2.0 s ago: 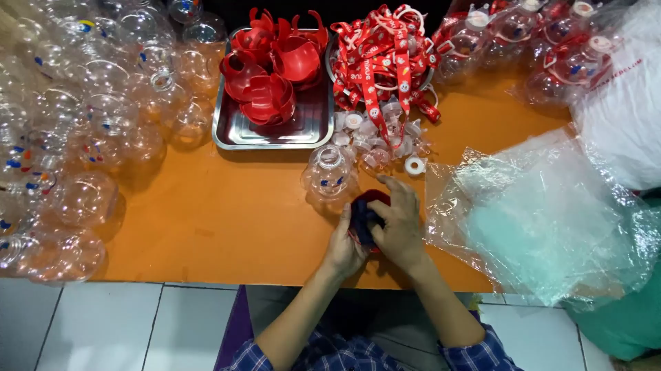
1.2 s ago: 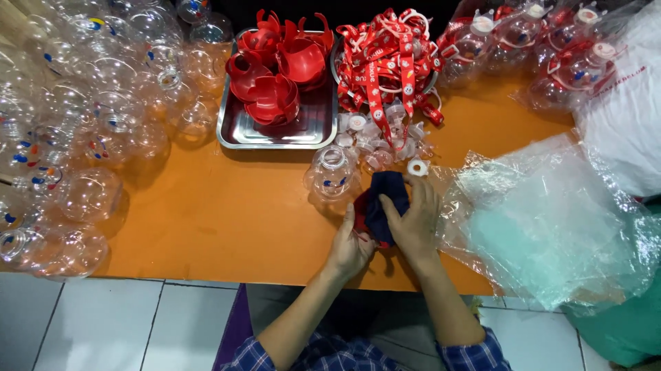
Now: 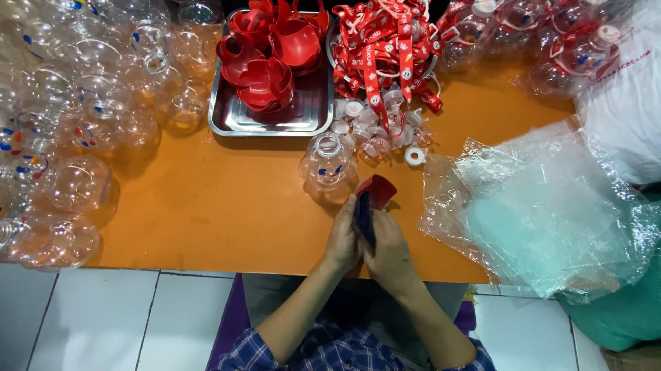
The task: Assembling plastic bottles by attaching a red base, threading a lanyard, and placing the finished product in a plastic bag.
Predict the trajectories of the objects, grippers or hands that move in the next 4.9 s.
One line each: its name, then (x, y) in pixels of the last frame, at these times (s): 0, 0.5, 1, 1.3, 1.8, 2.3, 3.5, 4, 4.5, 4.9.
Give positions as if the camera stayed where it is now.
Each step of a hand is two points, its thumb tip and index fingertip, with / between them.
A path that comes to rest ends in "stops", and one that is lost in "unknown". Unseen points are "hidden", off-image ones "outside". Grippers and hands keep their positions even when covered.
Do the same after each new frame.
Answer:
red plastic bottle base: (376, 194) (380, 212) (369, 214) (372, 209) (376, 222) (378, 230) (384, 243) (380, 252) (370, 205) (352, 192)
dark blue cloth: (365, 222) (405, 196) (376, 188) (383, 193) (419, 191) stops
clear plastic bottle: (328, 166) (328, 166) (328, 166) (328, 166) (328, 166) (328, 166) (348, 221) (366, 232) (364, 193) (349, 181)
left hand: (356, 193)/(371, 184) (374, 206)/(378, 206) (359, 195)/(373, 195) (354, 197)/(367, 193) (359, 235)/(368, 216) (361, 178)/(295, 149) (370, 244)/(361, 214) (379, 267)/(380, 196) (360, 216)/(340, 166) (364, 213)/(353, 172)
right hand: (358, 233)/(361, 213) (404, 208)/(399, 189) (379, 209)/(372, 185) (400, 209)/(388, 194) (406, 227)/(391, 208) (404, 212)/(391, 218) (377, 204)/(379, 222) (376, 203)/(371, 216) (341, 235)/(381, 169) (356, 218)/(366, 161)

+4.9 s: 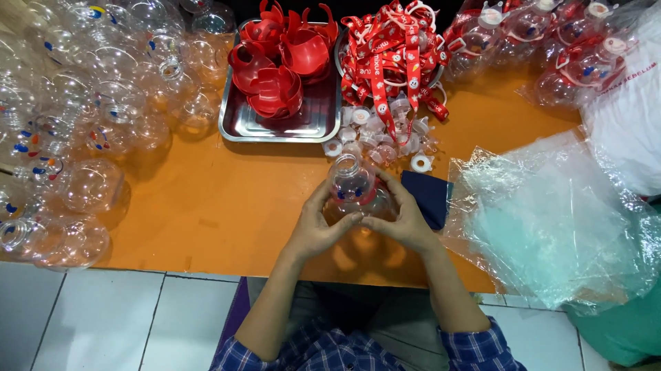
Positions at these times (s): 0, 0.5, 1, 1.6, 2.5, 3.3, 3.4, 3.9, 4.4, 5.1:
red plastic bottle base: (356, 198) (354, 187) (357, 183) (357, 175) stops
red lanyard with pink ring: hidden hidden hidden hidden hidden (398, 65) (397, 64) (419, 73) (476, 112) (476, 125)
left hand: (367, 218)/(357, 178) (362, 214)/(339, 168) (363, 211)/(333, 164) (365, 213)/(327, 164) (336, 205)/(317, 168) (325, 196)/(315, 167) (325, 196)/(315, 167) (354, 140)/(338, 106) (455, 66)/(461, 68) (415, 132)/(428, 113)
right hand: (359, 224)/(371, 167) (359, 219)/(371, 172) (361, 218)/(381, 172) (372, 219)/(383, 183) (387, 146)/(393, 135) (400, 37)/(403, 32) (401, 30)/(403, 27) (430, 52)/(425, 52) (491, 81)/(492, 71) (568, 83)/(552, 80)

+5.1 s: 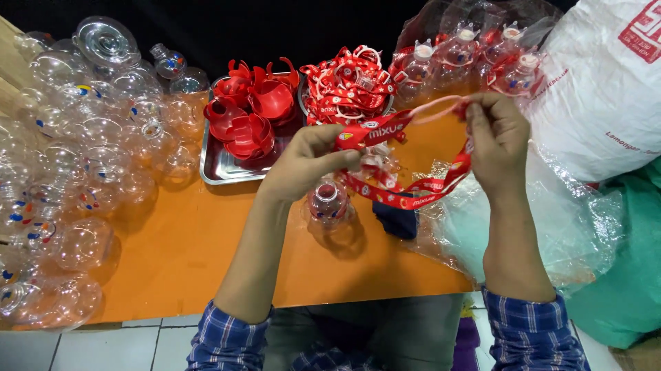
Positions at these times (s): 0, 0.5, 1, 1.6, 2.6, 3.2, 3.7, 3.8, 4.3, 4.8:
red lanyard with pink ring: (408, 144) (389, 174) (382, 219) (345, 224) (317, 212) (325, 215) (323, 228) (322, 235) (327, 229) (315, 247)
left hand: (358, 158)/(366, 141) (308, 202)/(319, 175) (366, 230)/(339, 169) (320, 202)/(334, 197) (205, 207)/(207, 175) (215, 212)/(223, 185) (217, 224)/(219, 207) (224, 224)/(225, 208) (238, 234)/(235, 216) (244, 234)/(246, 231)
right hand: (472, 103)/(460, 102) (484, 127)/(478, 121) (378, 192)/(370, 185) (409, 187)/(399, 188) (413, 203)/(401, 196) (425, 202)/(423, 203) (414, 210)/(402, 210) (395, 227)/(383, 218) (398, 222)/(402, 214) (372, 245)/(373, 233)

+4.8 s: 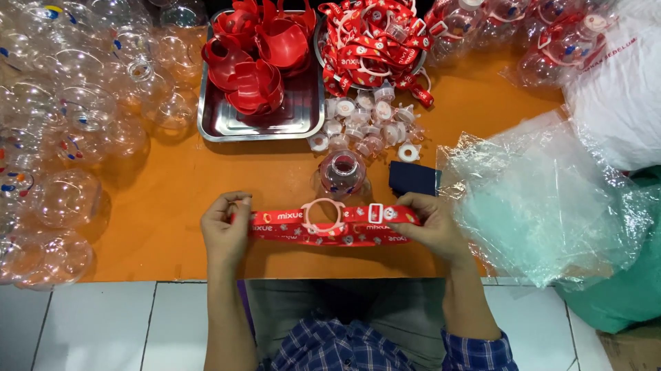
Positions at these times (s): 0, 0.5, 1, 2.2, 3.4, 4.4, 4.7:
red lanyard with pink ring: (325, 224) (330, 230) (334, 229) (349, 229) (345, 227) (358, 211) (359, 217)
left hand: (246, 202)/(248, 198) (366, 246)/(357, 211) (363, 236)/(360, 212) (375, 235)/(377, 214) (351, 240)/(349, 203) (328, 202)/(340, 164) (375, 219)/(364, 152)
right hand: (390, 228)/(393, 215) (370, 243)/(366, 225) (379, 226)/(374, 213) (376, 227)/(402, 213) (365, 226)/(360, 210) (398, 204)/(388, 173) (367, 223)/(365, 165)

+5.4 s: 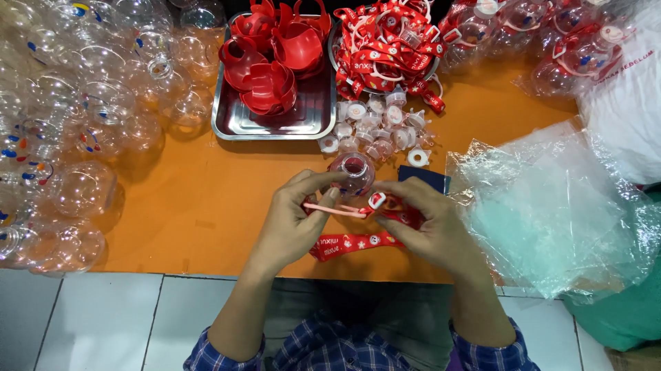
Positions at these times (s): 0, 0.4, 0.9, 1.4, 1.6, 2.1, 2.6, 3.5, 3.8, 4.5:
left hand: (337, 192)/(348, 177) (342, 213)/(356, 186) (333, 205)/(344, 210) (344, 193)/(353, 188) (343, 195)/(343, 195) (346, 181)/(340, 183) (341, 172)/(337, 178) (338, 168)/(336, 176) (336, 162)/(335, 169) (333, 174)/(327, 181)
right hand: (376, 221)/(372, 186) (410, 196)/(404, 183) (399, 202)/(397, 199) (381, 204)/(375, 194) (378, 201)/(374, 201) (361, 186)/(372, 191) (367, 172)/(374, 182) (375, 167)/(373, 180) (377, 169)/(375, 180) (382, 179)/(384, 193)

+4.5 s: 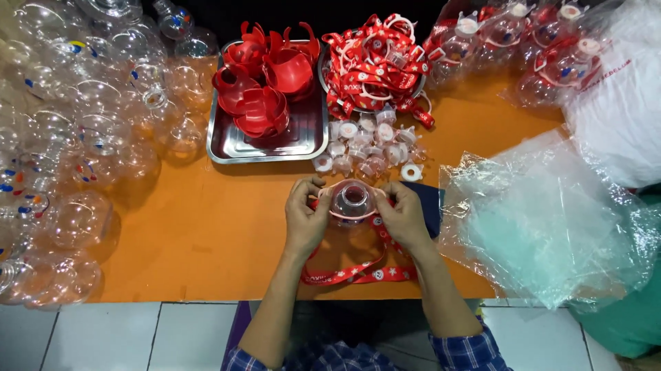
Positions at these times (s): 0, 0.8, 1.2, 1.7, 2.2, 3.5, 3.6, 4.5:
red lanyard with pink ring: (354, 239) (355, 239) (348, 241) (354, 242) (352, 239) (333, 224) (334, 223) (338, 227)
left hand: (329, 191)/(323, 198) (333, 195)/(331, 199) (333, 191)/(329, 198) (326, 206)/(324, 207) (312, 199)/(323, 200) (256, 219)/(266, 204) (254, 221)/(264, 205) (370, 238)/(337, 190)
right hand: (377, 194)/(379, 208) (380, 196)/(378, 206) (371, 190)/(379, 210) (377, 205)/(376, 201) (392, 226)/(377, 208) (415, 226)/(406, 219) (413, 228)/(401, 219) (421, 187)/(429, 173)

